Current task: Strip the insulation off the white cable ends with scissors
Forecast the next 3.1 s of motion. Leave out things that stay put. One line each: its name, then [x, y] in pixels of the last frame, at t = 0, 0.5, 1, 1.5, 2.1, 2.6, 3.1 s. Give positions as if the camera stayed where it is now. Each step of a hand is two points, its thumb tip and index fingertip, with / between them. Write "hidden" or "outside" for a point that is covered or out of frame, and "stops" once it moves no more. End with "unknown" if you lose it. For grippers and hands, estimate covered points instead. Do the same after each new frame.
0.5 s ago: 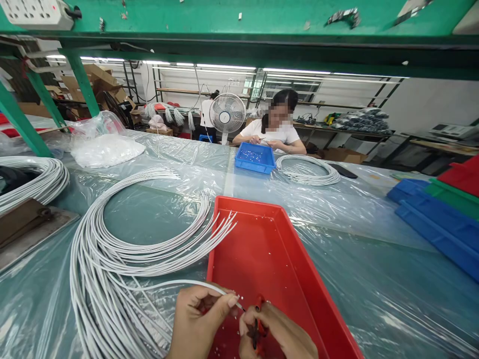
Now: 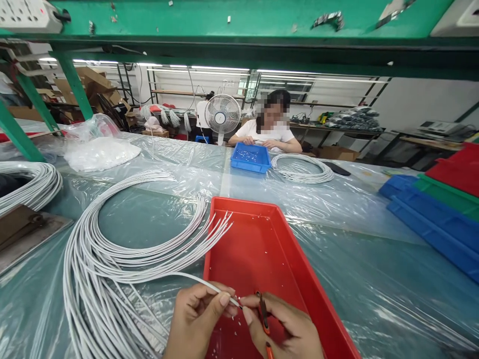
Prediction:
orange-handled scissors: [265, 321] [259, 330] [257, 327] [258, 307] [254, 302] hidden hidden
single white cable: [204, 282] [209, 279] [211, 282] [215, 283] [207, 289] [206, 286] [210, 289]
left hand: [231, 292]/[236, 296] [237, 296]/[241, 315] [241, 299]/[247, 326] [235, 298]/[248, 303] [233, 297]/[233, 305] [231, 290]/[228, 309] [236, 296]/[240, 313]
right hand: [246, 311]/[241, 310] [249, 332]/[257, 347] [259, 341]/[257, 341] [254, 328]/[251, 331] [238, 309]/[238, 327] unknown

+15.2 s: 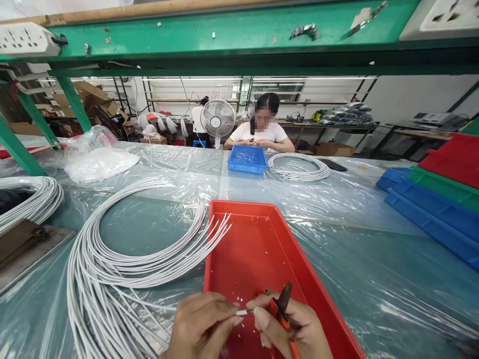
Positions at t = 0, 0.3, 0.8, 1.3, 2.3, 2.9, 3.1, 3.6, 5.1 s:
orange-handled scissors: hidden [277, 317] [270, 314] [270, 315] [270, 308] [272, 312] [273, 313] [270, 306] [267, 315]
single white cable: [238, 313] [236, 305] [236, 303] [239, 308] [239, 306] [240, 308] [237, 305] [238, 306] [239, 309]
left hand: [235, 316]/[243, 314] [234, 309]/[243, 317] [238, 303]/[243, 323] [241, 310]/[246, 326] [241, 306]/[254, 324] [239, 310]/[244, 326] [237, 307]/[244, 322] [238, 307]/[251, 326] [238, 313]/[245, 327]

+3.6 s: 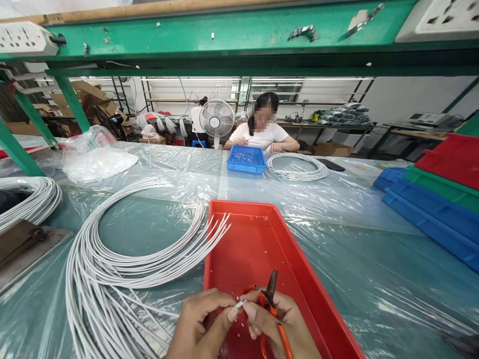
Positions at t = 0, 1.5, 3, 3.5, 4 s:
orange-handled scissors: [270, 305] [267, 314] [265, 315] [273, 315] [267, 321]
left hand: [238, 307]/[251, 326] [238, 313]/[245, 326] [239, 310]/[244, 329] [234, 300]/[239, 325] [237, 305]/[244, 326]
right hand: [240, 307]/[239, 306] [245, 310]/[248, 316] [246, 312]/[250, 316] [250, 303]/[255, 318] [245, 304]/[243, 313]

